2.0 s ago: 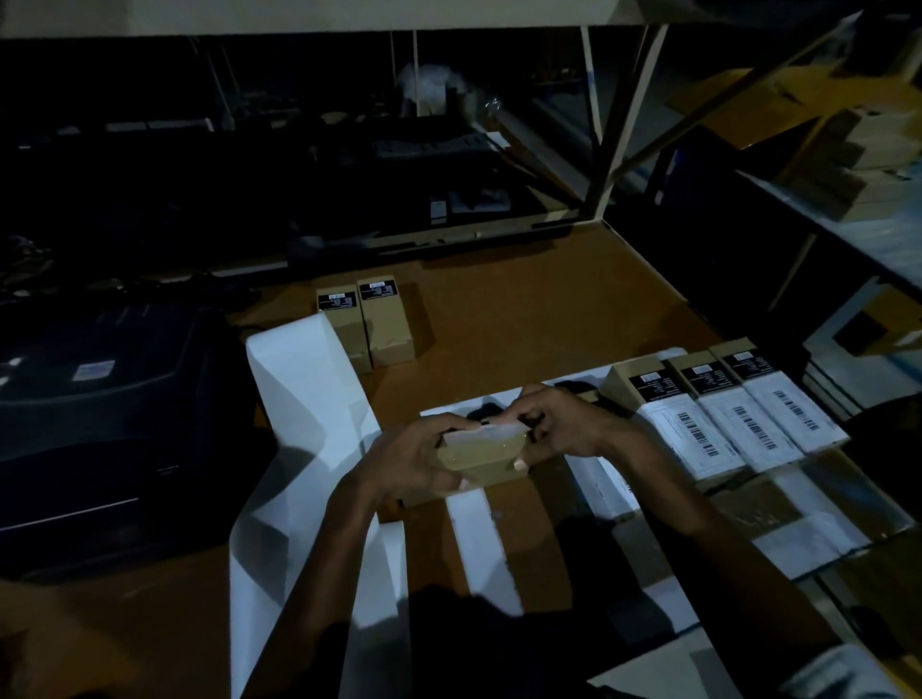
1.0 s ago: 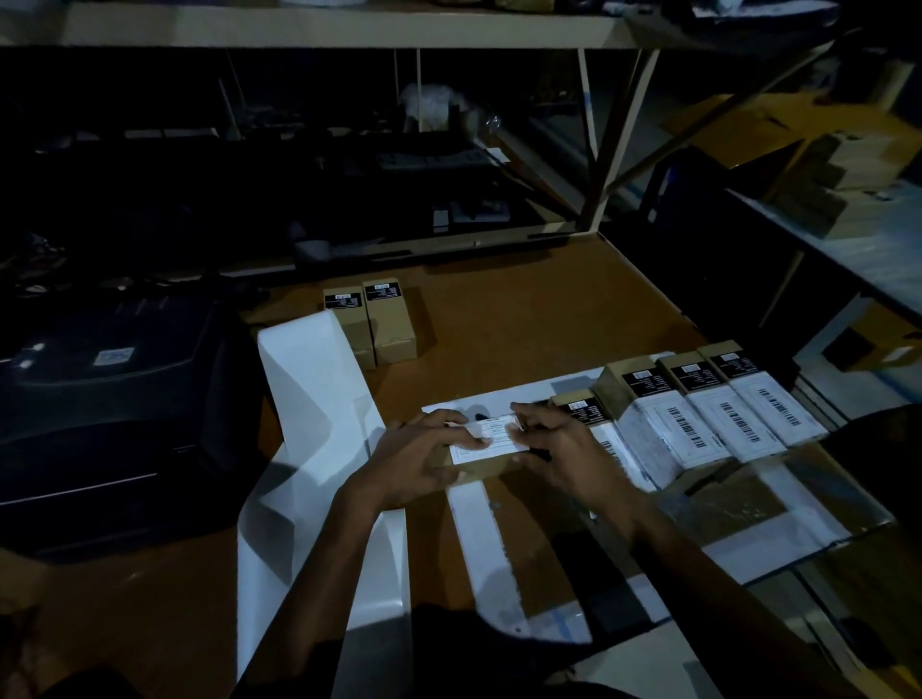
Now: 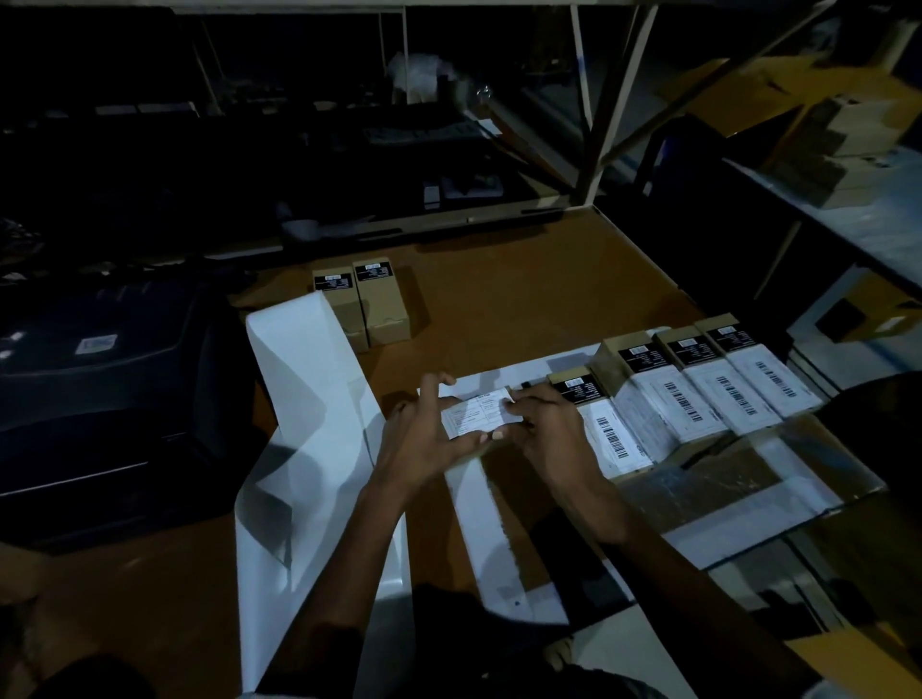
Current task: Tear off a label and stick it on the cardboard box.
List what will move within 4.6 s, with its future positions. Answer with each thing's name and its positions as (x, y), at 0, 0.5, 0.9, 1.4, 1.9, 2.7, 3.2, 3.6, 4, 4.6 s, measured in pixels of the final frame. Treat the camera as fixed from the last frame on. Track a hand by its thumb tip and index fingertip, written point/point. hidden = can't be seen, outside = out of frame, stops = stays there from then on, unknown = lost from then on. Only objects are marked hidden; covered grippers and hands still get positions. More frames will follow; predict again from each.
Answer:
left hand: (493, 435)/(453, 380) (491, 434)/(450, 377) (462, 452)/(455, 378) (464, 455)/(451, 379) (470, 452)/(433, 388) (471, 453)/(433, 393) (462, 447)/(433, 395) (461, 451)/(433, 396) (467, 452)/(433, 397) (466, 466)/(436, 405)
right hand: (509, 431)/(507, 404) (510, 422)/(508, 404) (535, 413)/(521, 403) (499, 425)/(502, 413) (463, 456)/(459, 411) (464, 450)/(460, 404) (485, 431)/(486, 391) (492, 443)/(480, 403) (502, 434)/(482, 390) (539, 436)/(530, 365)

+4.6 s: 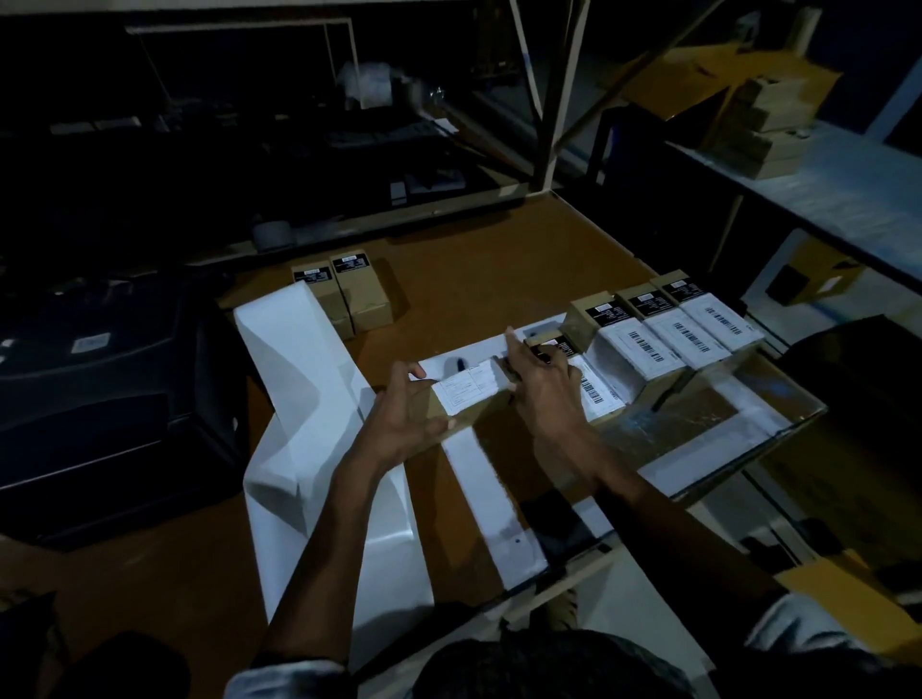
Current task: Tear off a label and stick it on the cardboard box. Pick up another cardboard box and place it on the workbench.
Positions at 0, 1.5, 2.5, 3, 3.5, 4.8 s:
small cardboard box with white shipping label: (468, 396) (554, 359) (573, 355) (581, 359) stops
small cardboard box with black sticker: (362, 288) (362, 288) (362, 288) (362, 288) (362, 288) (404, 304)
left hand: (458, 423)/(424, 371) (556, 356)/(510, 335) (557, 356)/(540, 330) (474, 355)/(468, 341) (358, 313)/(357, 303) (398, 342)/(362, 292)
right hand: (522, 392)/(507, 328) (576, 404)/(615, 374) (583, 398)/(614, 377) (513, 365)/(517, 354) (421, 321)/(425, 324) (409, 263)/(415, 256)

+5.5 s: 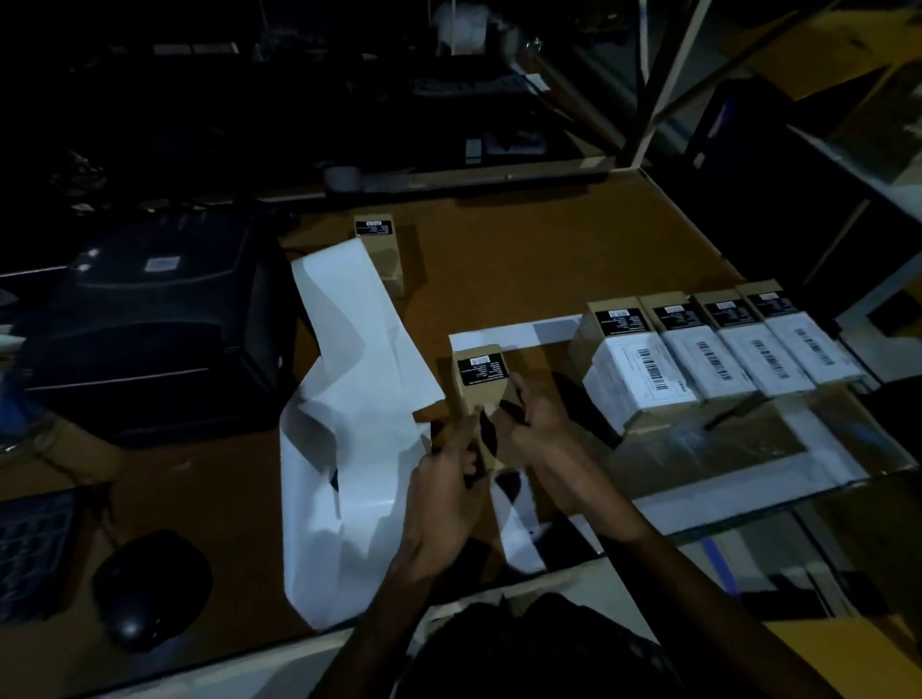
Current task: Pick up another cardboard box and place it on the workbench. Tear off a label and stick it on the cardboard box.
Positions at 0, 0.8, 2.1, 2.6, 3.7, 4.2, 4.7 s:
small cardboard box with black sticker: (488, 398) (539, 419) (532, 401) stops
long white label backing strip: (356, 425) (356, 425) (377, 419) (372, 414) (394, 445) (387, 433) (381, 442)
white barcode shipping label: hidden hidden hidden hidden (390, 376) (376, 370) (358, 374)
left hand: (488, 470)/(486, 413) (490, 429)/(440, 409) (353, 375)/(347, 368) (300, 314)/(294, 309) (371, 423)/(377, 354) (371, 416)/(361, 345) (348, 405)/(343, 367)
right hand: (478, 406)/(492, 375) (567, 453)/(557, 394) (334, 286)/(366, 273) (360, 303)/(358, 261) (404, 336)/(394, 352) (391, 319)/(399, 305) (394, 414)/(389, 402)

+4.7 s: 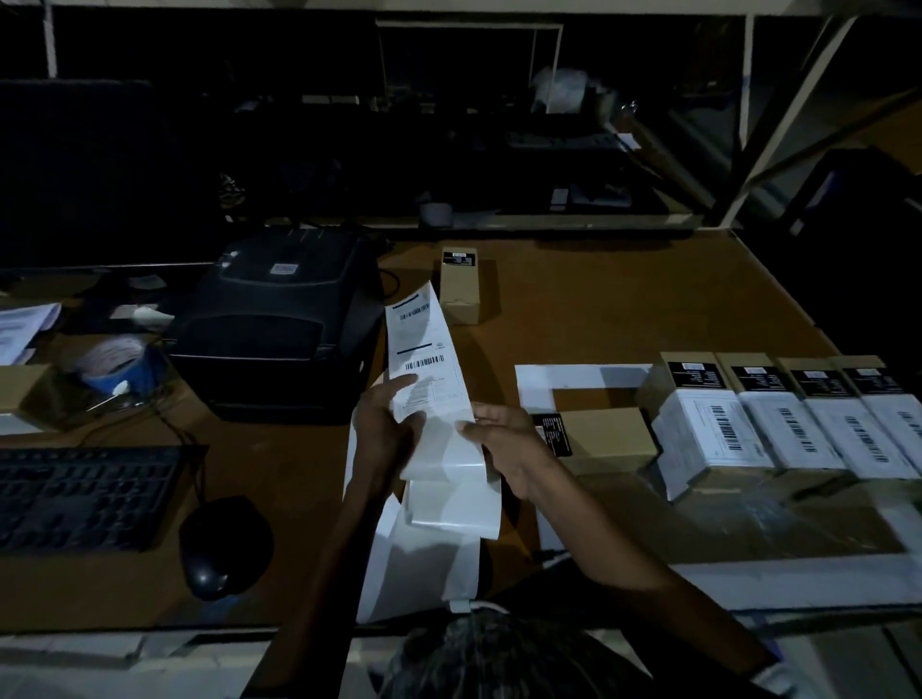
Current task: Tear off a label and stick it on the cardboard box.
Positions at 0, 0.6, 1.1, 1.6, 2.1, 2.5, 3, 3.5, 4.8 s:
long white label backing strip: (439, 454) (436, 481) (436, 484) (437, 484) (439, 484) (442, 468) (425, 435) (410, 410) (409, 429)
white barcode shipping label: (429, 386) (436, 382) (439, 388) (443, 399) (448, 399) (438, 372) (404, 330) (387, 185) (621, 267)
left hand: (416, 414)/(417, 378) (454, 429)/(442, 411) (455, 422)/(451, 420) (456, 417)/(452, 421) (454, 412)/(452, 405) (434, 377)/(432, 378) (377, 284)/(379, 293) (330, 150)/(332, 158) (637, 391)/(629, 379)
right hand: (456, 429)/(453, 417) (454, 436)/(445, 420) (452, 440)/(445, 421) (456, 443)/(446, 429) (457, 442)/(447, 425) (459, 432)/(450, 416) (458, 442)/(439, 423) (449, 429)/(445, 415) (634, 316)/(618, 317)

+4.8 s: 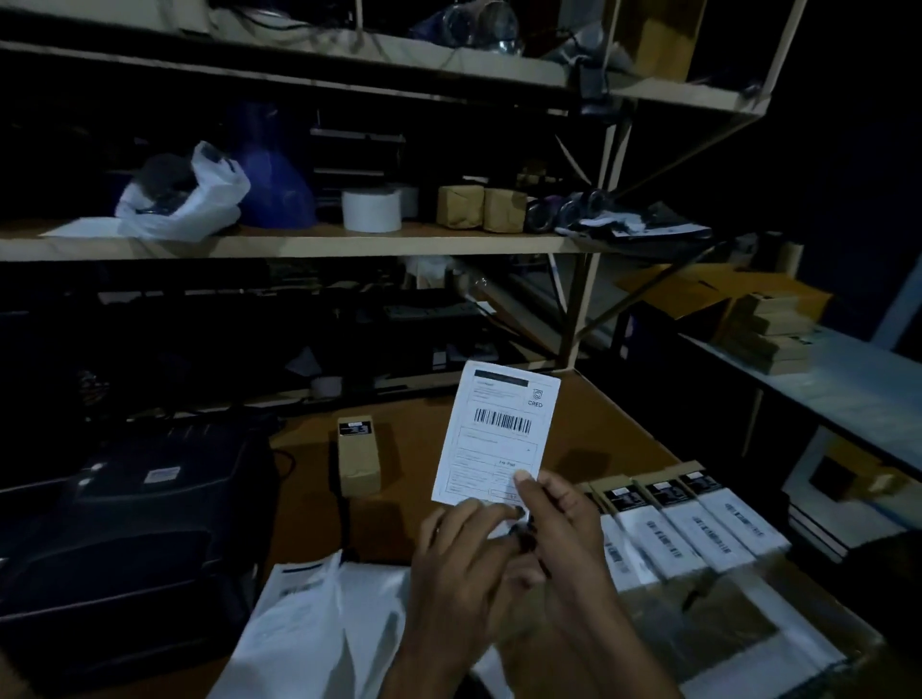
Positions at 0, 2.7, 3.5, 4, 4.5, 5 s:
white barcode shipping label: (496, 437) (528, 590) stops
left hand: (530, 545)/(524, 532) (515, 535)/(509, 536) (518, 541)/(512, 541) (520, 543)/(517, 541) (528, 562)/(513, 545) (521, 560)/(495, 525)
right hand: (515, 474)/(503, 478) (527, 612)/(527, 624) (530, 620)/(526, 630) (534, 623)/(529, 635) (534, 625)/(536, 638) (537, 633)/(540, 634)

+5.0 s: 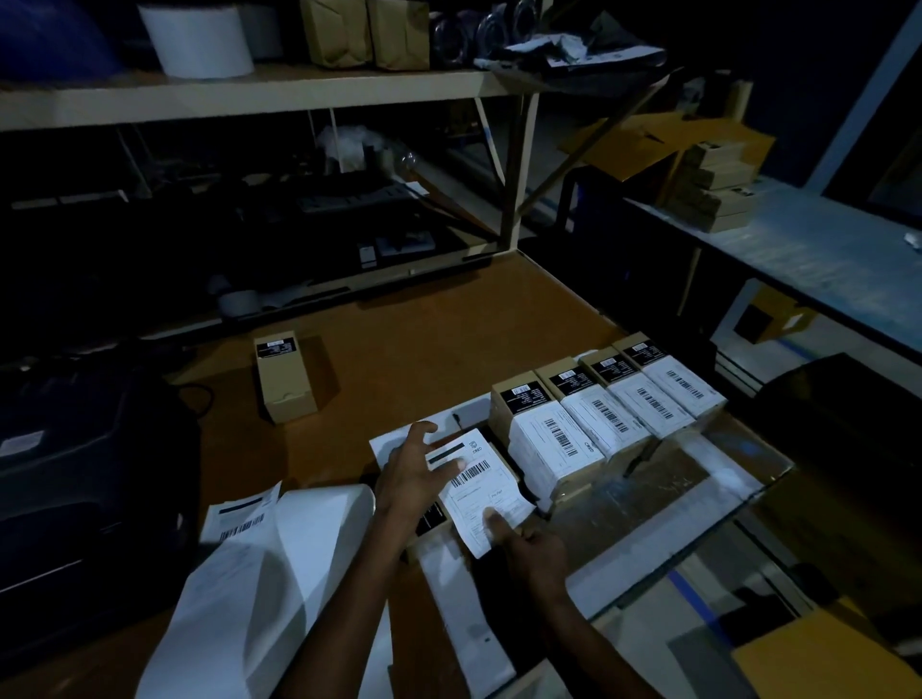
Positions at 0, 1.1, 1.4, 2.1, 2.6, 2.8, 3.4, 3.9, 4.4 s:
small cardboard box with black sticker: (436, 516) (458, 499) (457, 499) (448, 490) (454, 496) (459, 498) (471, 506) (451, 503) (449, 501)
white barcode shipping label: (478, 490) (477, 491) (472, 478) (473, 475) (468, 485) (476, 482) (473, 499) (453, 509) (453, 519)
left hand: (469, 459)/(440, 429) (423, 478)/(431, 469) (417, 479)/(406, 456) (409, 496)/(399, 460) (405, 511)/(397, 463) (407, 499)/(397, 463) (407, 485)/(388, 480) (422, 490)/(399, 461) (437, 478)/(440, 468)
right hand: (488, 525)/(490, 527) (481, 505)/(477, 504) (440, 523)/(459, 467) (437, 534)/(444, 471) (458, 487)/(485, 439) (444, 534)/(453, 469) (498, 481)/(500, 447) (477, 488)/(482, 431) (469, 490)/(454, 459)

